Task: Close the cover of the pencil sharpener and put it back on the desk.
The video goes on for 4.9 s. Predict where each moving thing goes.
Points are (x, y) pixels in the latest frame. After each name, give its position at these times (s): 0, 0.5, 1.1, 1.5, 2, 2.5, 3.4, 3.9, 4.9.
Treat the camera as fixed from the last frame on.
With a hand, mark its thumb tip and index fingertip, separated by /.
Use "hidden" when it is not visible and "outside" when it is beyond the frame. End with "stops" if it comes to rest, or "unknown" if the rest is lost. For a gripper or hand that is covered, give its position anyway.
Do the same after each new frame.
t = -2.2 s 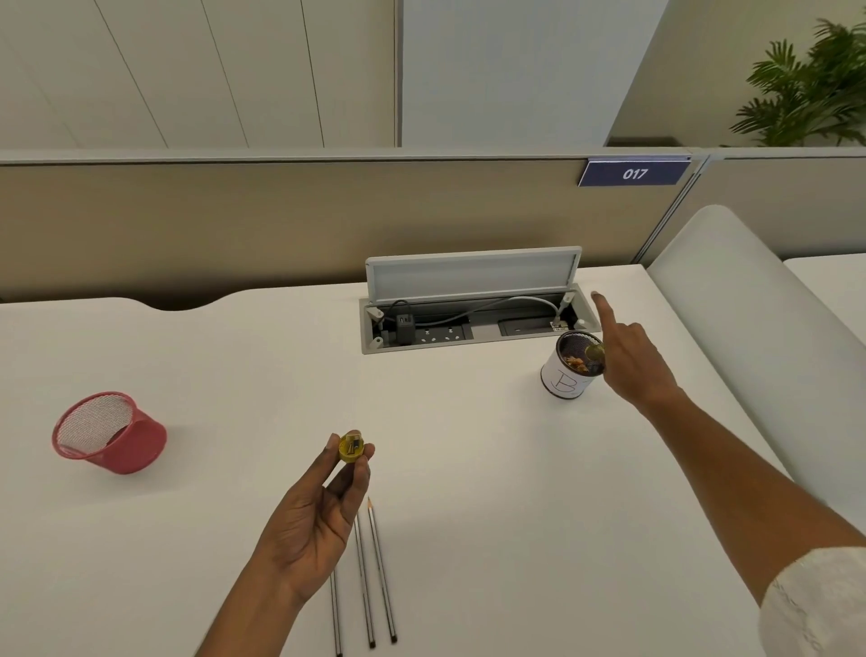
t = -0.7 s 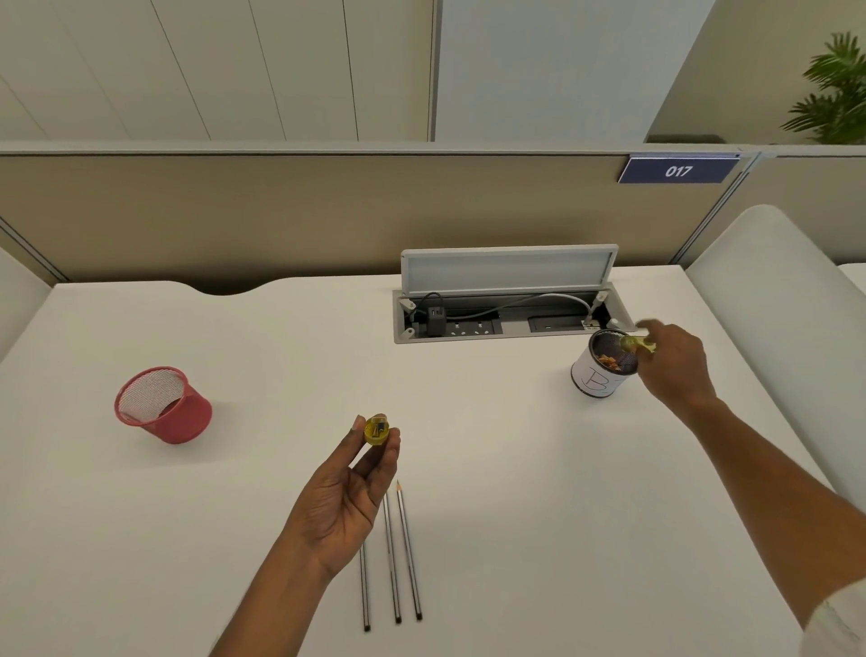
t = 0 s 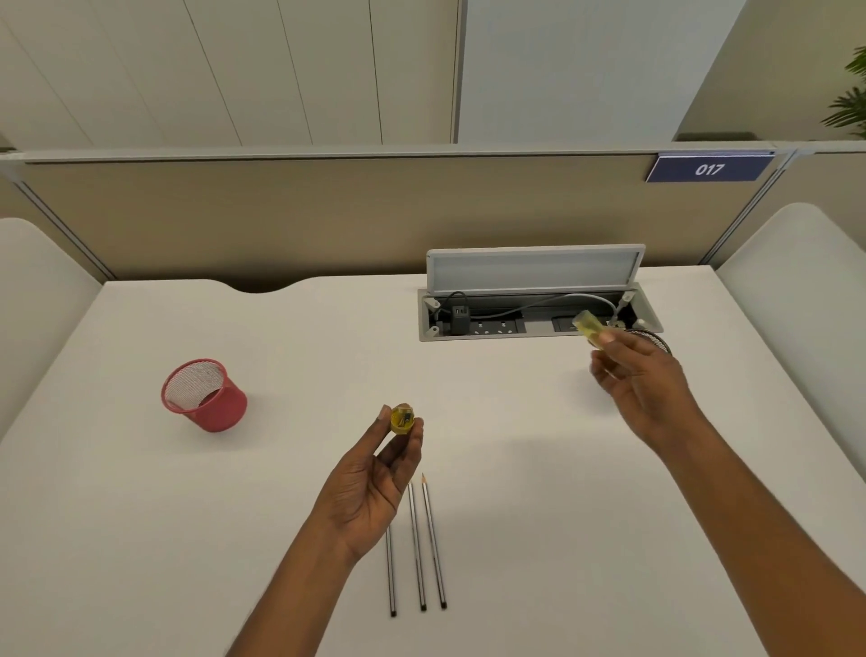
yellow sharpener head: (402, 419) (367, 418) (341, 471) (325, 501) (317, 524) (322, 541) (329, 526) (346, 523) (294, 499)
translucent yellow sharpener cover: (594, 329) (451, 373) (394, 471) (366, 497) (357, 519) (360, 535) (355, 545) (364, 542) (329, 491)
left hand: (395, 416)/(414, 414) (356, 416)/(374, 408) (327, 469)/(343, 455) (312, 496)/(327, 477) (308, 505)/(332, 501) (318, 515)/(340, 521) (313, 515)/(353, 510) (328, 518)/(356, 501) (293, 506)/(286, 485)
right hand: (597, 340)/(599, 333) (460, 389)/(460, 358) (393, 484)/(395, 454) (366, 509)/(365, 481) (359, 537)/(353, 501) (368, 551)/(361, 523) (344, 556)/(321, 492) (352, 558)/(343, 495) (347, 499)/(342, 473)

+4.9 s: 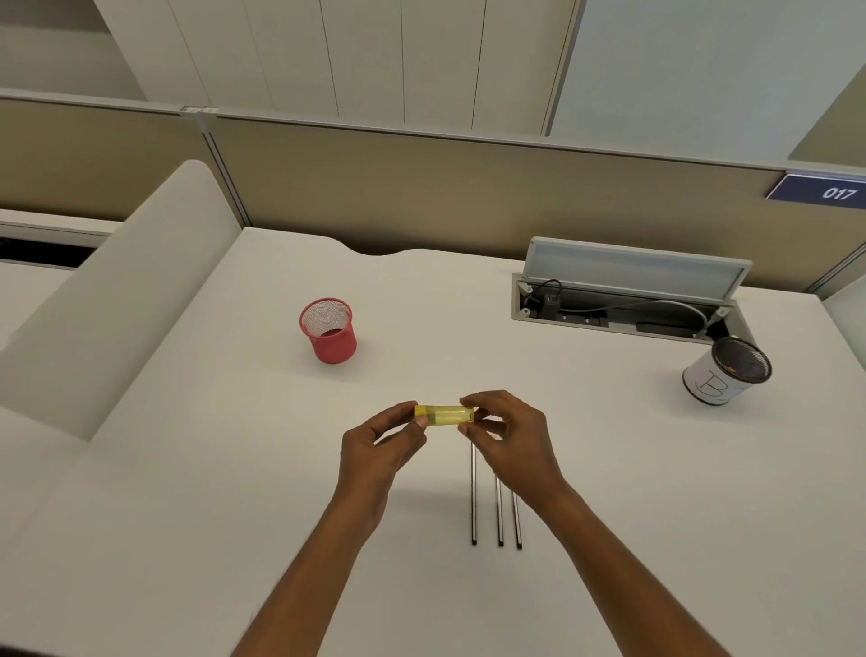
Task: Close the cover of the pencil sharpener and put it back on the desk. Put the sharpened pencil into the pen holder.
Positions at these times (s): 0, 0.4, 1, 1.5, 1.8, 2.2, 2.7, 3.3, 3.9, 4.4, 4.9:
yellow sharpener head: (424, 415) (392, 388) (355, 376) stops
translucent yellow sharpener cover: (452, 415) (418, 385) (377, 370) stops
striped pencil: (474, 488) (474, 488) (474, 488) (474, 488) (474, 488) (474, 488) (474, 488) (474, 488) (474, 488) (470, 484) (442, 453)
striped pencil: (498, 504) (498, 504) (498, 504) (498, 504) (498, 504) (498, 504) (498, 504) (498, 504) (498, 504) (502, 487) (500, 486)
left hand: (422, 420)/(415, 403) (391, 394)/(381, 383) (355, 375)/(344, 373) (347, 378)/(339, 374) (346, 379)/(339, 375) (347, 380)/(336, 376) (346, 382)/(329, 376) (401, 400)/(395, 389) (474, 460)/(463, 467) (472, 479)/(467, 485) (444, 455)/(442, 459)
right hand: (465, 425)/(464, 402) (435, 394)/(432, 373) (396, 377)/(392, 361) (390, 382)/(389, 360) (389, 384)/(390, 358) (388, 386)/(393, 357) (426, 380)/(429, 370) (489, 421)/(491, 417) (505, 473)/(507, 480) (501, 484)/(504, 490) (496, 470)/(503, 475)

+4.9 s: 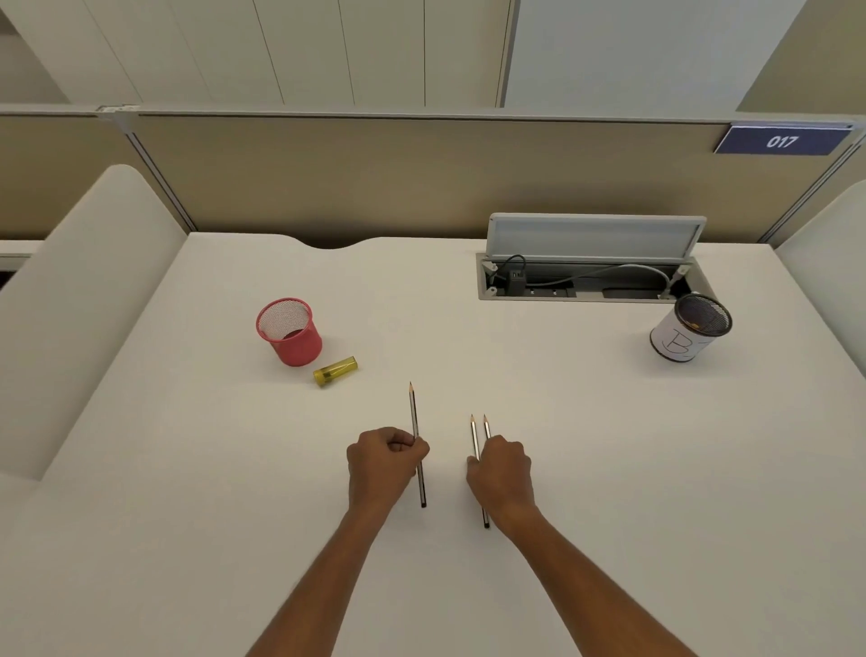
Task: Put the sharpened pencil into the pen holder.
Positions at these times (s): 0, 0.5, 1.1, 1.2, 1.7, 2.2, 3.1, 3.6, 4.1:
striped pencil: (417, 444) (380, 412) (262, 324) (252, 313) (229, 287) (254, 302) (268, 313) (275, 314) (288, 314)
striped pencil: (479, 470) (474, 471) (379, 379) (357, 353) (301, 277) (293, 279) (292, 307) stops
left hand: (420, 446)/(418, 451) (385, 419)/(384, 416) (284, 326)/(274, 323) (270, 315)/(262, 312) (238, 287)/(232, 284) (256, 299)/(253, 302) (271, 314)/(260, 312) (273, 314)/(261, 311) (268, 304)/(240, 294)
right hand: (475, 453)/(483, 458) (480, 460)/(477, 462) (389, 377)/(400, 388) (368, 354)/(374, 362) (316, 282)/(315, 277) (302, 282)/(303, 281) (291, 309)/(300, 306) (295, 304)/(306, 301) (318, 311)/(323, 309)

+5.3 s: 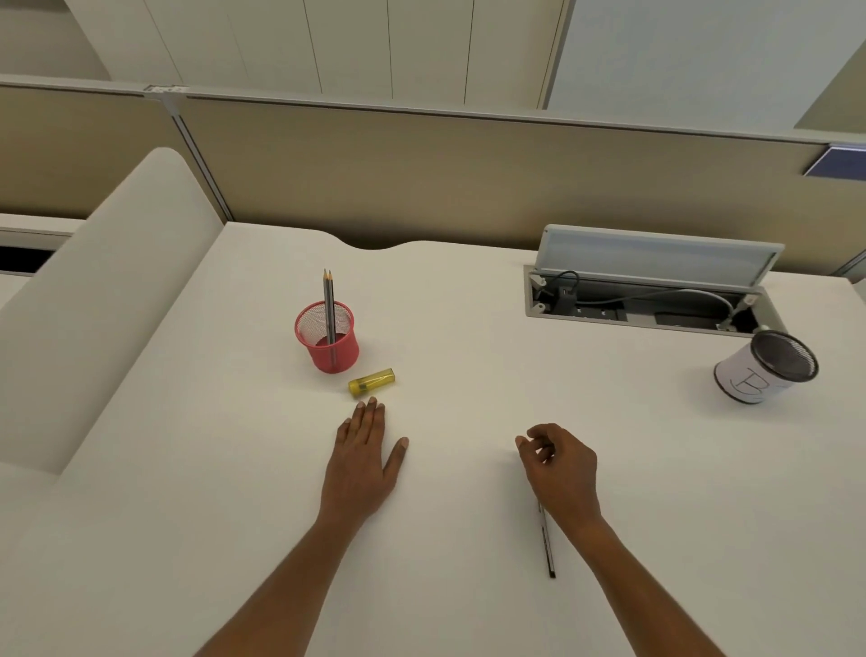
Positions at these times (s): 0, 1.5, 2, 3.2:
striped pencil: (544, 522) (456, 359) (330, 278) (305, 311)
right hand: (521, 440)/(525, 439) (444, 349)/(448, 348) (332, 275)/(332, 265) (317, 310)/(315, 308)

